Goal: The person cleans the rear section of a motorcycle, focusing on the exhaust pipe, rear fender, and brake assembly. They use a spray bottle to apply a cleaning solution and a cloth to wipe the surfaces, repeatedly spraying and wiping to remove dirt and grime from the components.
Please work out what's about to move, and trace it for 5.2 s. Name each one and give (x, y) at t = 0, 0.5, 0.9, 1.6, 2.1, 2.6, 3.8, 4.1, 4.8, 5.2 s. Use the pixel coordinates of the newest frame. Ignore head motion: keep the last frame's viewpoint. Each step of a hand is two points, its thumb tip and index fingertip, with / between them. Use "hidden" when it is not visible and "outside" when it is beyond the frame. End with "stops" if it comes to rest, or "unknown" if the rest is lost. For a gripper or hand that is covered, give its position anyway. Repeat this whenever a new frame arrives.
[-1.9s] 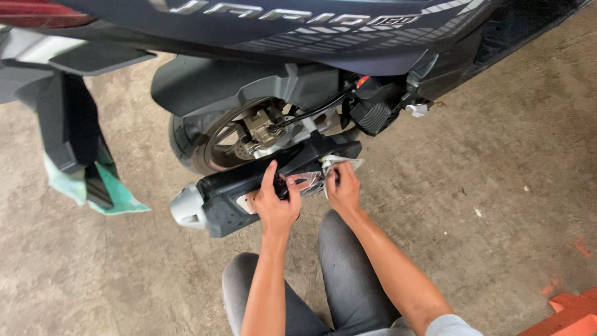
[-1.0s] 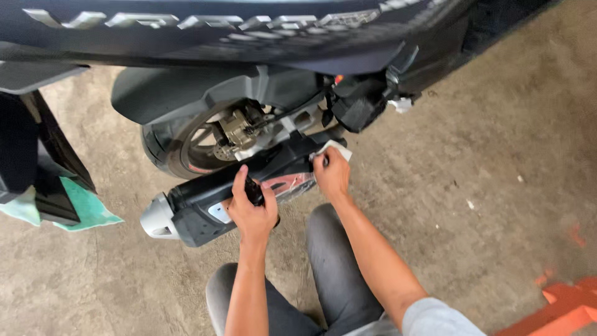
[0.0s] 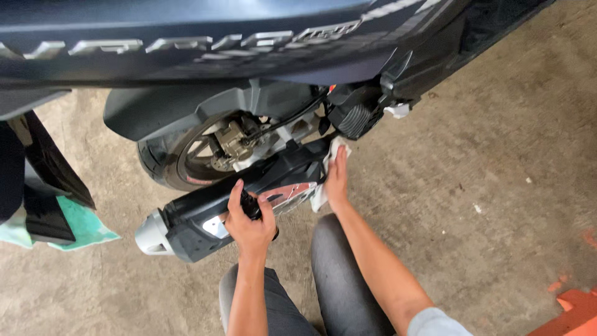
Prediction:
small black spray bottle: (251, 205) (252, 203) (256, 204) (321, 187) (272, 221) (249, 215) (246, 219) (245, 216) (251, 217) (252, 216)
white cloth with pastel print: (329, 168) (326, 172) (337, 170) (366, 181) (348, 162) (343, 157) (320, 182) (326, 189) (320, 156) (320, 155)
left hand: (260, 196)/(239, 181) (262, 193)/(240, 177) (264, 193)/(244, 176) (325, 190)/(318, 175) (284, 211)/(265, 200) (261, 208)/(239, 196) (259, 207)/(236, 194) (259, 209)/(235, 195) (264, 208)/(240, 194) (264, 206)/(240, 195)
right hand: (334, 159)/(342, 144) (324, 172)/(331, 156) (347, 172)/(343, 166) (387, 182)/(383, 171) (356, 169)/(350, 163) (343, 158)/(345, 147) (309, 194)/(306, 187) (352, 164)/(350, 157) (324, 157)/(329, 137) (324, 160)/(325, 143)

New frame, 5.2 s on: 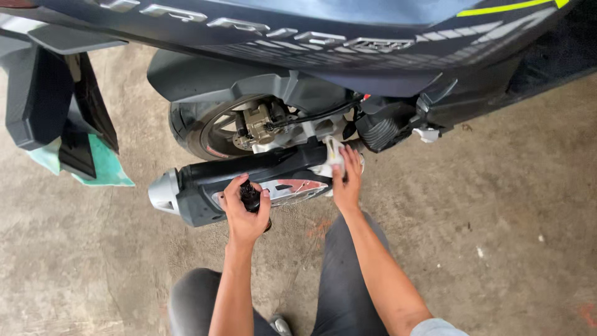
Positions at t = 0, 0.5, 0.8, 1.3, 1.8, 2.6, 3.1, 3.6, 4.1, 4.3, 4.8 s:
small black spray bottle: (250, 197) (255, 193) (255, 200) (247, 204) (242, 232) (249, 236) (249, 236) (252, 233) (252, 229) (250, 232) (252, 236)
white cloth with pastel print: (334, 159) (314, 199) (331, 188) (320, 195) (306, 202) (337, 186) (318, 195) (304, 202) (325, 210) (341, 195) (337, 182)
left hand: (265, 191)/(244, 175) (270, 189)/(252, 173) (270, 193)/(252, 177) (262, 200)/(245, 180) (256, 225)/(234, 215) (263, 228)/(242, 220) (262, 230)/(241, 221) (265, 227)/(245, 218) (265, 224)/(245, 214) (263, 225)/(244, 216) (265, 231)/(245, 220)
right hand: (336, 164)/(342, 149) (341, 179)/(314, 173) (340, 184)/(354, 177) (318, 188)/(330, 180) (311, 197)/(314, 189) (354, 180)/(349, 164) (331, 185)/(330, 170) (319, 191)/(308, 178) (348, 207)/(335, 194) (353, 192)/(349, 183) (341, 183)/(344, 170)

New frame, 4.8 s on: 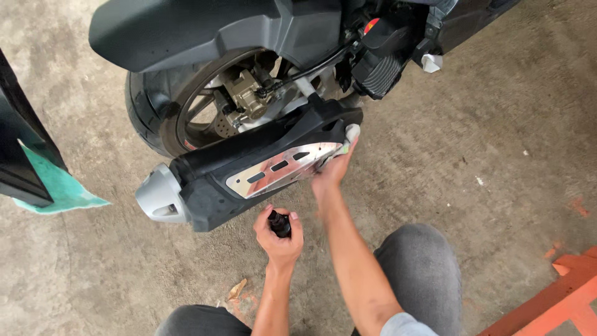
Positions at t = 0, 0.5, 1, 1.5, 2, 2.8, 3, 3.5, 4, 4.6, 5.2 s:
small black spray bottle: (281, 225) (296, 203) (291, 207) (270, 236) (261, 247) (214, 273) (210, 281) (196, 286) (207, 268) (212, 250) (223, 243)
white cloth with pastel print: (344, 145) (341, 153) (334, 167) (329, 168) (348, 157) (239, 171) (267, 167) (243, 180) (289, 179) (244, 188) (253, 182)
left hand: (293, 216)/(268, 208) (309, 193)/(290, 181) (304, 198)/(286, 184) (278, 222)/(253, 229) (268, 231)/(253, 244) (218, 253)/(184, 281) (216, 259)/(182, 288) (203, 260)/(167, 294) (212, 248)/(178, 266) (216, 254)/(192, 239) (223, 253)/(198, 230)
right hand: (352, 142)/(345, 132) (355, 145)/(347, 133) (344, 143)/(324, 132) (338, 163)/(333, 152) (356, 175)/(351, 158) (191, 205)/(181, 184) (232, 233)/(220, 221) (199, 223)/(188, 209) (245, 215)/(253, 198) (220, 236)/(212, 228) (233, 251)/(227, 225)

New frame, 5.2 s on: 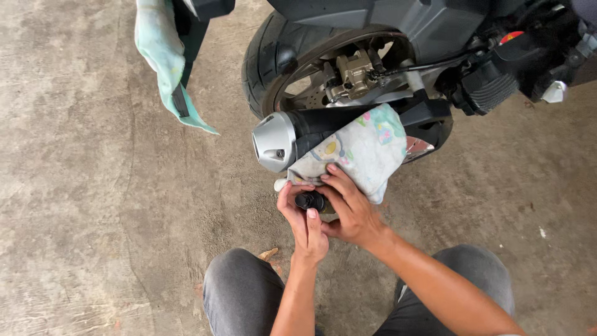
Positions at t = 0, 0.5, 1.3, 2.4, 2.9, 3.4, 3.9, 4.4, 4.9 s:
small black spray bottle: (312, 201) (354, 205) (365, 179) (382, 173) (389, 170) (390, 172) (401, 153) (400, 139) (401, 125)
white cloth with pastel print: (354, 154) (354, 152) (327, 181) (313, 145) (321, 148) (320, 209) (325, 205) (353, 208) (351, 204)
left hand: (311, 209)/(290, 182) (330, 200)/(290, 180) (306, 182)/(281, 178) (341, 162)/(328, 146) (341, 147)/(334, 132) (332, 168)/(327, 157) (367, 163)/(361, 145) (392, 185)/(386, 165) (390, 176)/(379, 159)
right hand: (312, 212)/(320, 186) (340, 216)/(353, 186) (356, 180)/(371, 156) (381, 171)/(390, 150) (388, 170)/(397, 150) (389, 171)/(398, 150) (404, 153)/(412, 132) (395, 141)/(396, 117) (402, 132)/(395, 110)

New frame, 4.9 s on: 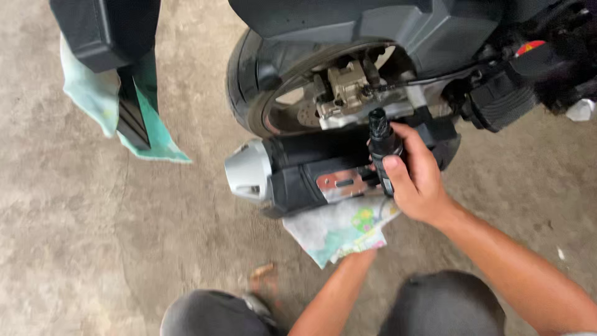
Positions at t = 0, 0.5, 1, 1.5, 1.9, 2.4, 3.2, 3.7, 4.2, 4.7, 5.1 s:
small black spray bottle: (386, 152) (379, 153) (366, 179) (374, 175) (366, 185) (372, 183) (372, 183) (368, 197) (369, 208) (360, 211) (404, 208)
white cloth with pastel print: (338, 229) (332, 221) (331, 229) (345, 229) (355, 239) (367, 237) (351, 238) (327, 228) (312, 233) (235, 256) (292, 175)
left hand: (382, 200)/(372, 180) (377, 196)/(367, 178) (347, 180)/(343, 169) (371, 194)/(350, 173) (353, 198)/(316, 191) (344, 188)/(323, 171) (343, 203)/(339, 168) (327, 194)/(320, 165) (342, 191)/(333, 162) (274, 235)/(269, 215) (323, 197)/(311, 157)
right hand: (385, 162)/(381, 133) (380, 160)/(377, 134) (367, 191)/(366, 157) (373, 186)/(372, 155) (361, 197)/(362, 164) (370, 196)/(372, 160) (370, 197)/(370, 162) (363, 214)/(362, 174) (360, 217)/(349, 188) (356, 225)/(338, 213) (389, 211)/(409, 193)

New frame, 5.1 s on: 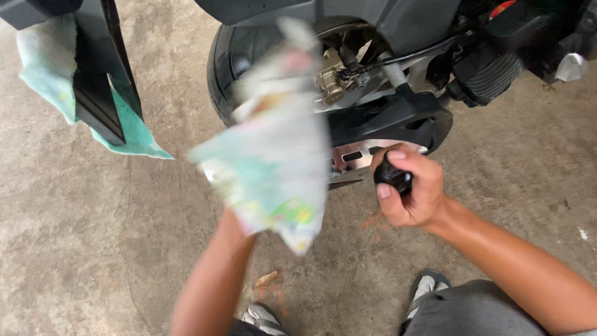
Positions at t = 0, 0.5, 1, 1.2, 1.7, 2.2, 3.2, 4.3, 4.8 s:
small black spray bottle: (393, 175) (405, 178) (397, 177) (400, 175) (402, 176) (401, 170) (357, 146) (237, 130) (341, 180)
white cloth with pastel print: (272, 154) (282, 153) (306, 145) (260, 152) (331, 129) (279, 159) (253, 161) (244, 157) (242, 155)
left hand: (309, 175)/(290, 132) (303, 192)/(289, 129) (316, 178)/(336, 125) (296, 196)/(288, 127) (360, 161)/(374, 119) (279, 167)/(270, 115) (211, 137)/(235, 137) (214, 142)/(247, 140) (220, 122)/(256, 127)
right hand: (379, 182)/(395, 154) (392, 181)/(417, 149) (387, 183)/(412, 152) (390, 180)/(420, 146) (395, 181)/(432, 148) (389, 176)/(416, 139) (352, 149)/(368, 103) (218, 132)/(225, 34) (311, 158)/(345, 95)

